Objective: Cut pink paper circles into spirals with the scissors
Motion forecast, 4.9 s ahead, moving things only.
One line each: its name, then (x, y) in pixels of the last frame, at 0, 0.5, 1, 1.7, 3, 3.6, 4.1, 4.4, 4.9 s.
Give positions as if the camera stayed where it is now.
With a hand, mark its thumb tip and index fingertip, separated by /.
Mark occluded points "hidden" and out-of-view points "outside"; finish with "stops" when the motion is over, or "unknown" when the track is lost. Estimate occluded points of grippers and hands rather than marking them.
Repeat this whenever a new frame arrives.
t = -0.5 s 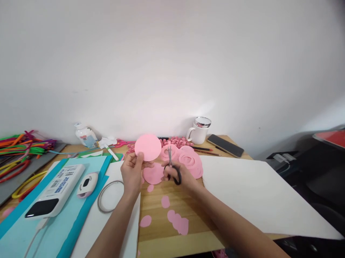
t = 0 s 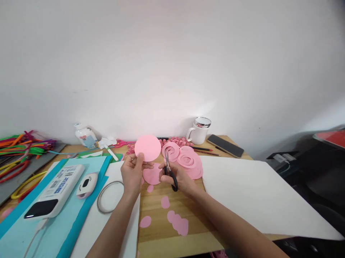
pink paper circle: (148, 148) (155, 150) (156, 151) (154, 155) stops
left hand: (144, 153)/(142, 156) (152, 156)/(149, 159) (155, 157)/(151, 162) (160, 163)/(155, 172) (161, 163)/(156, 170) (163, 166)/(157, 172) (159, 164)/(155, 171) (158, 160)/(158, 168) (162, 166)/(159, 173)
right hand: (159, 179)/(159, 170) (159, 179)/(159, 171) (159, 178)/(159, 172) (157, 181)/(158, 175) (156, 182)/(162, 181) (159, 180)/(161, 174) (160, 178)/(164, 176) (159, 177)/(164, 177) (157, 180)/(162, 175)

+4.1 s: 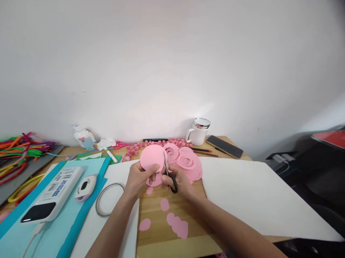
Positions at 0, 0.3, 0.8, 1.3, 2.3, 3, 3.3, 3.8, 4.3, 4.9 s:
right hand: (159, 180)/(163, 177) (158, 179)/(164, 179) (156, 181)/(161, 177) (159, 177)/(162, 169) (157, 177)/(162, 165) (159, 176)/(163, 164) (158, 177)/(161, 166) stops

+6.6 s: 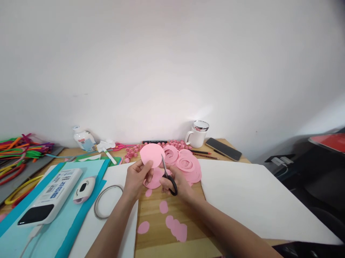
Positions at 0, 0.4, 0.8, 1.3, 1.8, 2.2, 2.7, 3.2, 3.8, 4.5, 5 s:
left hand: (154, 161)/(152, 170) (159, 167)/(151, 178) (160, 168)/(150, 178) (157, 165)/(150, 174) (158, 166)/(151, 177) (160, 168)/(151, 178) (159, 167)/(151, 176) (156, 163)/(150, 172) (160, 169)/(152, 175) (156, 164)/(149, 171) (150, 158)/(146, 166)

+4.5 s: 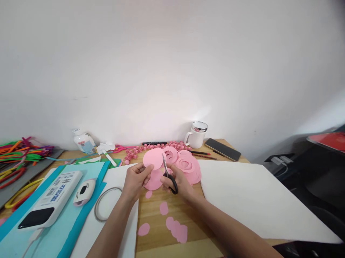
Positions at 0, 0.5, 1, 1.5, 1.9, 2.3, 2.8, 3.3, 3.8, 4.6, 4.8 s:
left hand: (155, 166)/(149, 173) (149, 160)/(146, 168) (158, 167)/(156, 178) (159, 168)/(151, 180) (160, 171)/(152, 179) (159, 170)/(153, 174) (155, 165)/(152, 172) (159, 170)/(153, 175) (158, 169)/(151, 174) (158, 167)/(152, 175) (161, 171)/(153, 178)
right hand: (158, 180)/(160, 168) (156, 183)/(159, 172) (154, 186)/(156, 175) (153, 186)/(156, 173) (156, 185)/(158, 170) (157, 184)/(159, 170) (157, 182)/(159, 172) (155, 186)/(160, 169) (157, 184)/(160, 171) (154, 188)/(156, 171) (155, 188)/(159, 167)

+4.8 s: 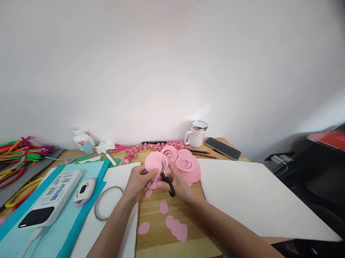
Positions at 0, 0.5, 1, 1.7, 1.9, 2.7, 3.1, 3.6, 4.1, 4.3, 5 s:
left hand: (160, 170)/(152, 177) (159, 169)/(150, 176) (156, 165)/(150, 171) (159, 168)/(151, 175) (158, 167)/(151, 174) (153, 162)/(150, 167) (158, 168)/(150, 176) (158, 168)/(150, 174) (153, 163)/(150, 169) (154, 162)/(151, 168) (157, 167)/(151, 175)

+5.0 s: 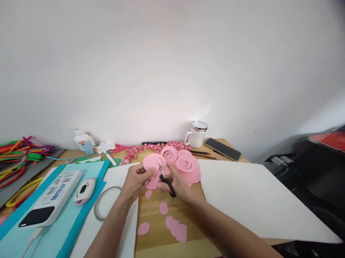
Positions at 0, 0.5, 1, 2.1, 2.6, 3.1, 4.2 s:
right hand: (155, 188)/(158, 165) (156, 185)/(157, 169) (153, 190)/(156, 172) (156, 185)/(158, 170) (154, 189)/(158, 168) (155, 186)/(159, 172) (154, 191)/(157, 167)

